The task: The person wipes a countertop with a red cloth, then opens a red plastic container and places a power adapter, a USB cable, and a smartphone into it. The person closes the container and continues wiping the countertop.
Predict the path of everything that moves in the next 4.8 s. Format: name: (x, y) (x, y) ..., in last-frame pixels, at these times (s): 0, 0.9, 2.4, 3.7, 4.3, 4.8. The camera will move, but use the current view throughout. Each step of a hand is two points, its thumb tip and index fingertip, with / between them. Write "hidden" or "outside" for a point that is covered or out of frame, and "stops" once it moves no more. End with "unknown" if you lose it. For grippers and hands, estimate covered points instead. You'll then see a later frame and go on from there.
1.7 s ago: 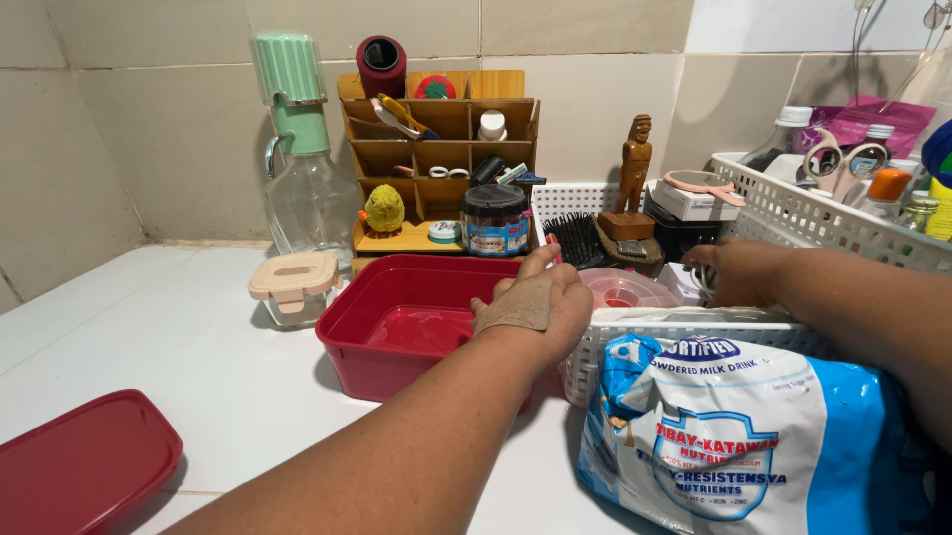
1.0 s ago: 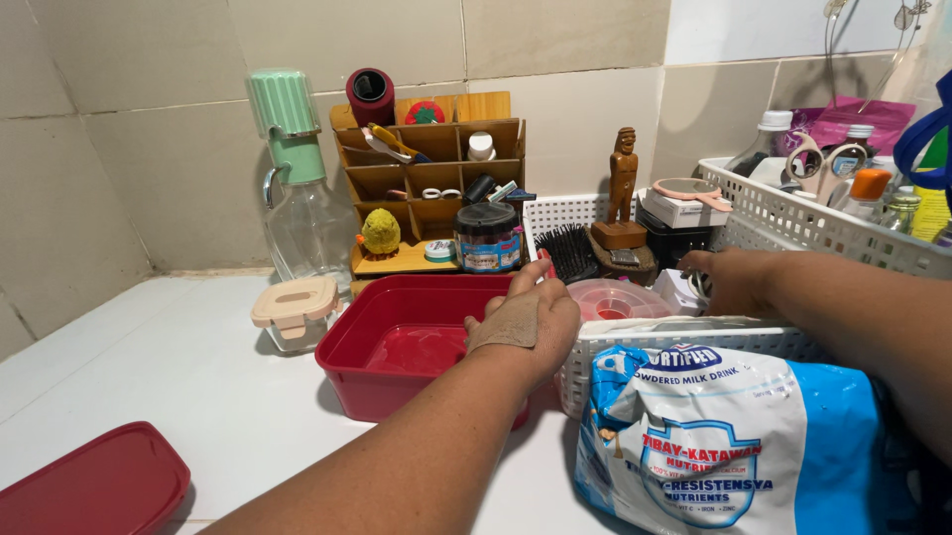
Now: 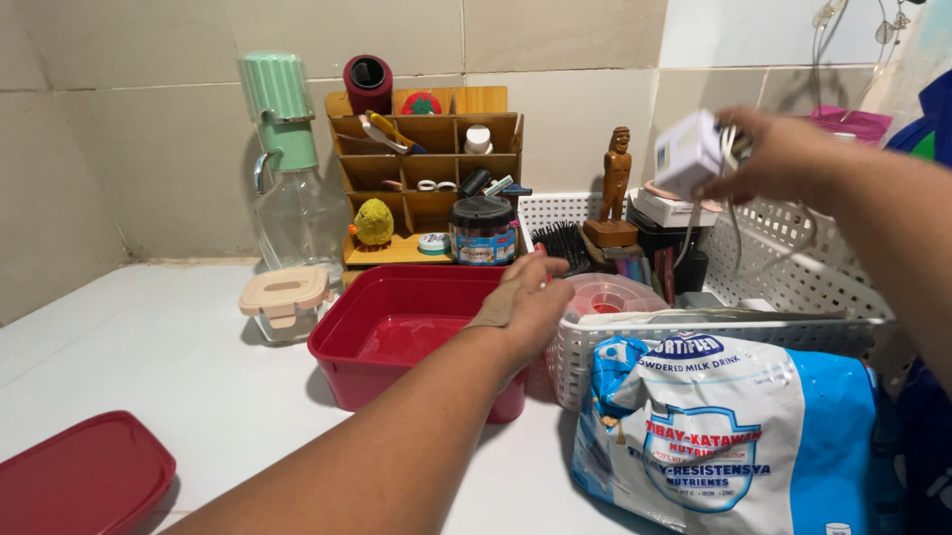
white cube power adapter with cord: (689, 153) (419, 274) (396, 273) (393, 318) stops
round red and translucent plastic case: (610, 299) (610, 299) (610, 299) (649, 294) hidden hidden
left hand: (572, 276)/(568, 257) (403, 255)/(413, 258) (401, 302)/(399, 254) (671, 251)/(641, 223) (695, 290)/(650, 284) (696, 291)/(651, 291)
right hand: (709, 197)/(709, 127) (436, 323)/(450, 251) (487, 247)/(492, 258) (688, 313)/(688, 292) (684, 326)/(677, 278) (699, 334)/(678, 285)

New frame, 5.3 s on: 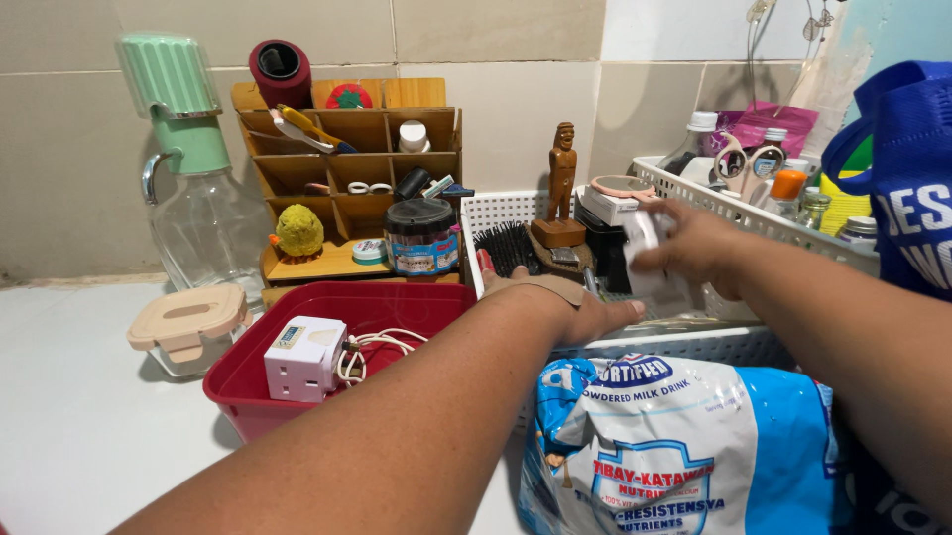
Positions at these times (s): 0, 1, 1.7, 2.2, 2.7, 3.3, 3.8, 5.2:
bunch of white plug chargers: (654, 265) (405, 395) (405, 395) (405, 395) (405, 395) (397, 388) (387, 372) (387, 372)
black power adapter: hidden hidden (635, 262) (628, 275) (427, 254) (424, 352) stops
round red and translucent plastic case: hidden (552, 310) (552, 310) (552, 310) (552, 310) (552, 310) (552, 310) (567, 243)
left hand: (646, 310)/(587, 299) (388, 316)/(385, 308) (465, 292)/(443, 259) (465, 301)/(438, 251) (360, 260)/(361, 243) (380, 371)/(381, 361) (364, 352)/(371, 306) (484, 247)/(475, 243)
right hand: (634, 268)/(637, 212) (423, 221)/(418, 203) (635, 271)/(654, 262) (629, 280)/(646, 264) (439, 247)/(441, 207) (439, 302)/(441, 273) (562, 212)/(558, 210) (609, 205)/(608, 214)

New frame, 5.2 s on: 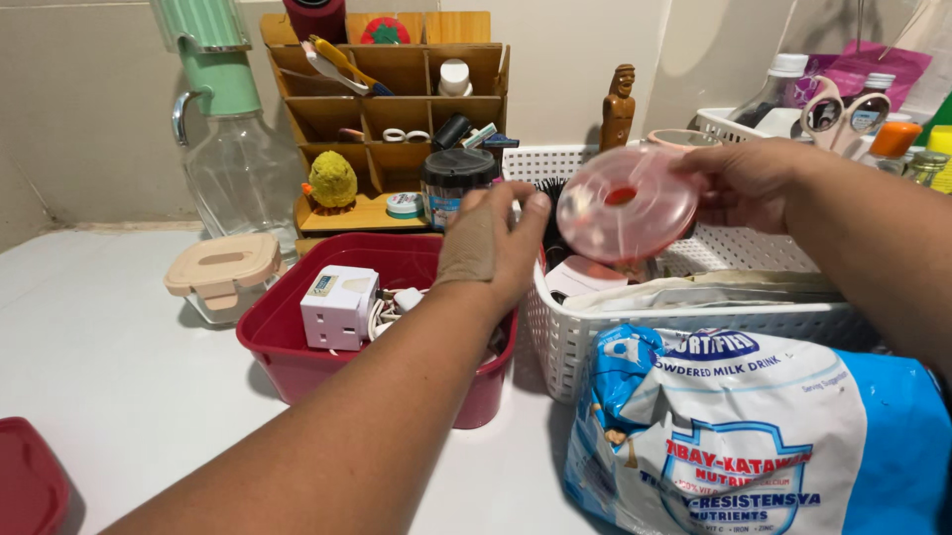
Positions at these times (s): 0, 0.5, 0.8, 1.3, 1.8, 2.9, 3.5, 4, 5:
round red and translucent plastic case: (626, 202) (740, 199) (676, 252) stops
small white card: (582, 278) (582, 278) (582, 278) (576, 167) (394, 220) outside outside hidden hidden
left hand: (541, 200)/(529, 196) (547, 233)/(539, 206) (514, 207)/(511, 196) (337, 151)/(345, 139) (329, 282)/(329, 273) (752, 99)/(714, 57) outside outside outside
right hand: (679, 160)/(676, 171) (752, 147)/(771, 116) (611, 236)/(608, 211) (603, 167)/(602, 155) (445, 203)/(439, 193) outside outside outside outside

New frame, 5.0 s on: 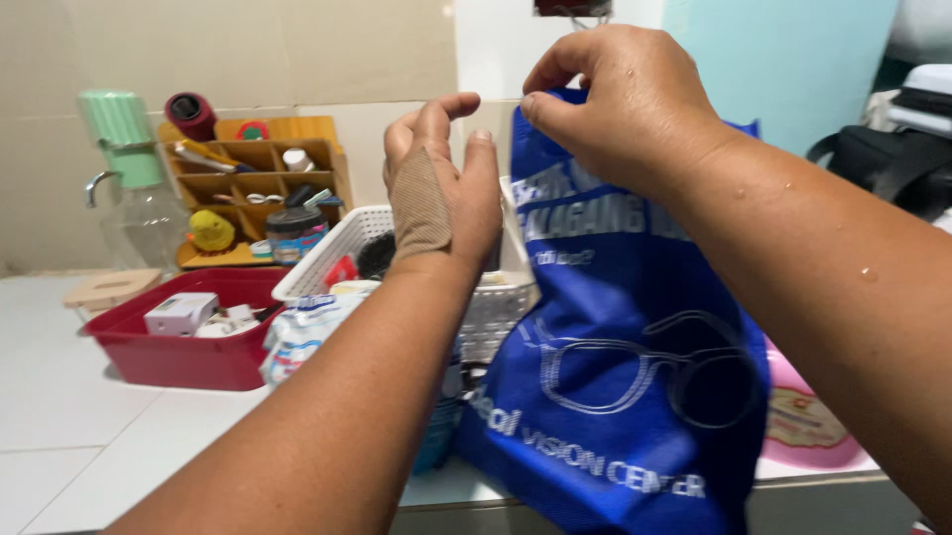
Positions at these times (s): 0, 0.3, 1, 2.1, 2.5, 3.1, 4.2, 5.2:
blue printed tote bag: (632, 320) (660, 338) stops
bundle of folded papers: (473, 305) (473, 305) (479, 289) (514, 175) (505, 173) (496, 192) (491, 201) (500, 185)
left hand: (483, 138)/(469, 104) (311, 187)/(309, 172) (244, 270)/(247, 261) (312, 194)/(315, 187) (336, 203)/(344, 195) (364, 325)/(378, 317) (392, 322)/(406, 313) (415, 246)/(414, 243)
right hand: (534, 108)/(539, 91) (372, 163)/(365, 137) (377, 316)/(378, 261) (435, 176)/(454, 159) (427, 172)/(433, 161) (427, 195)/(439, 178) (439, 202)/(453, 190) (457, 188)/(471, 178)

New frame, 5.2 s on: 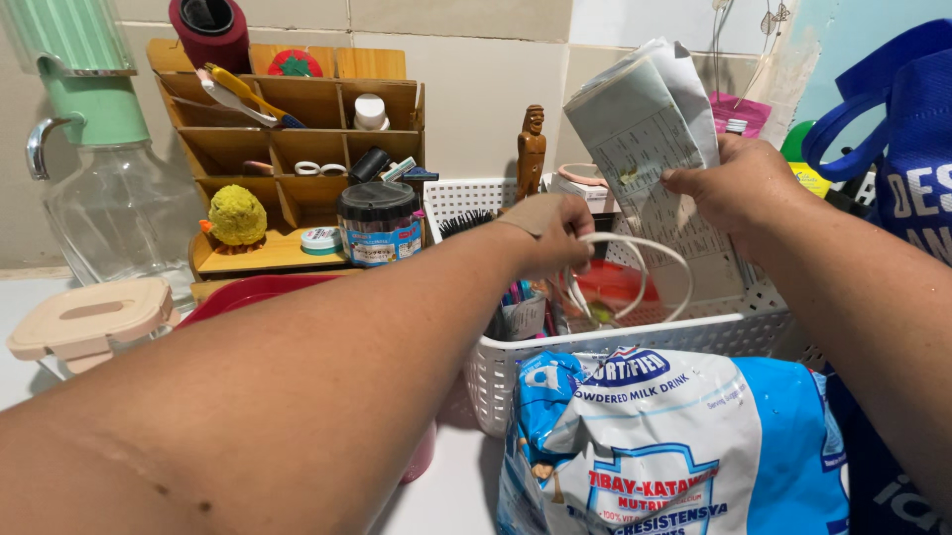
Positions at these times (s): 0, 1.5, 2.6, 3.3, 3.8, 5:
bundle of folded papers: (662, 171) (581, 332) (582, 390) stops
white USB cable: (622, 275) outside (451, 193) (402, 171) (363, 95) (433, 249)
left hand: (591, 253)/(587, 248) outside (375, 152)/(367, 149) (392, 124)/(414, 125) (284, 23)/(264, 29) (458, 131)/(487, 166)
right hand: (663, 175)/(669, 162) (632, 320)/(612, 327) (627, 141)/(600, 168) (439, 141)/(433, 123) (471, 150)/(473, 151) (460, 189)/(392, 119)

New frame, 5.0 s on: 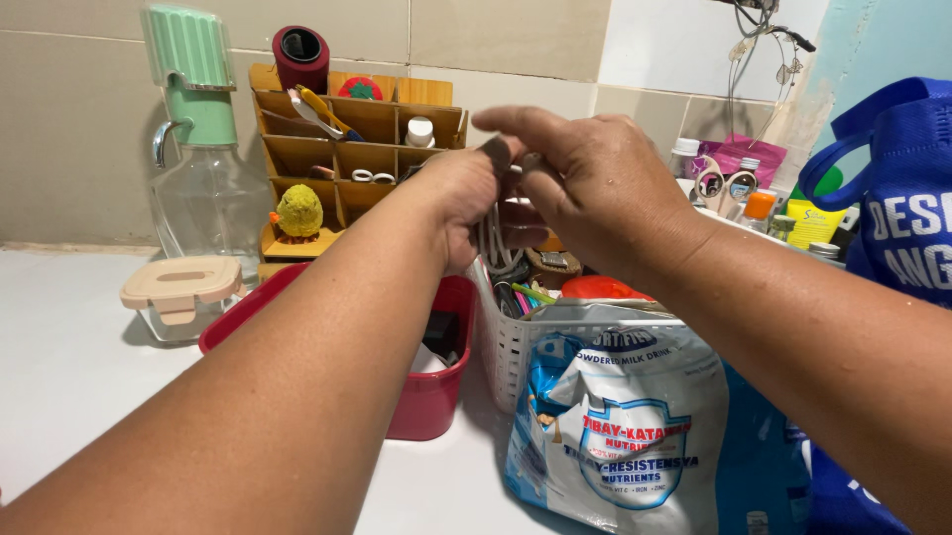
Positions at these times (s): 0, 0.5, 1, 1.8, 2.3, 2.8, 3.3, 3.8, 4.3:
white USB cable: (503, 223) (522, 245) (484, 215) (438, 210) (474, 222) (465, 248) (381, 232) (379, 231) (385, 332)
left hand: (525, 140)/(544, 167) (502, 170)/(525, 168) (439, 148)/(446, 147) (378, 151)/(386, 150) (421, 160)/(433, 158) (411, 120)/(443, 147) (246, 149)/(360, 158) (333, 129)/(358, 165) (367, 350)/(352, 320)
right hand: (532, 174)/(490, 125) (550, 198)/(538, 213) (532, 229)/(530, 246) (503, 252)/(511, 256) (510, 251)/(506, 266) (462, 236)/(471, 256) (407, 264)/(415, 260) (384, 270)/(393, 259) (422, 364)/(416, 319)

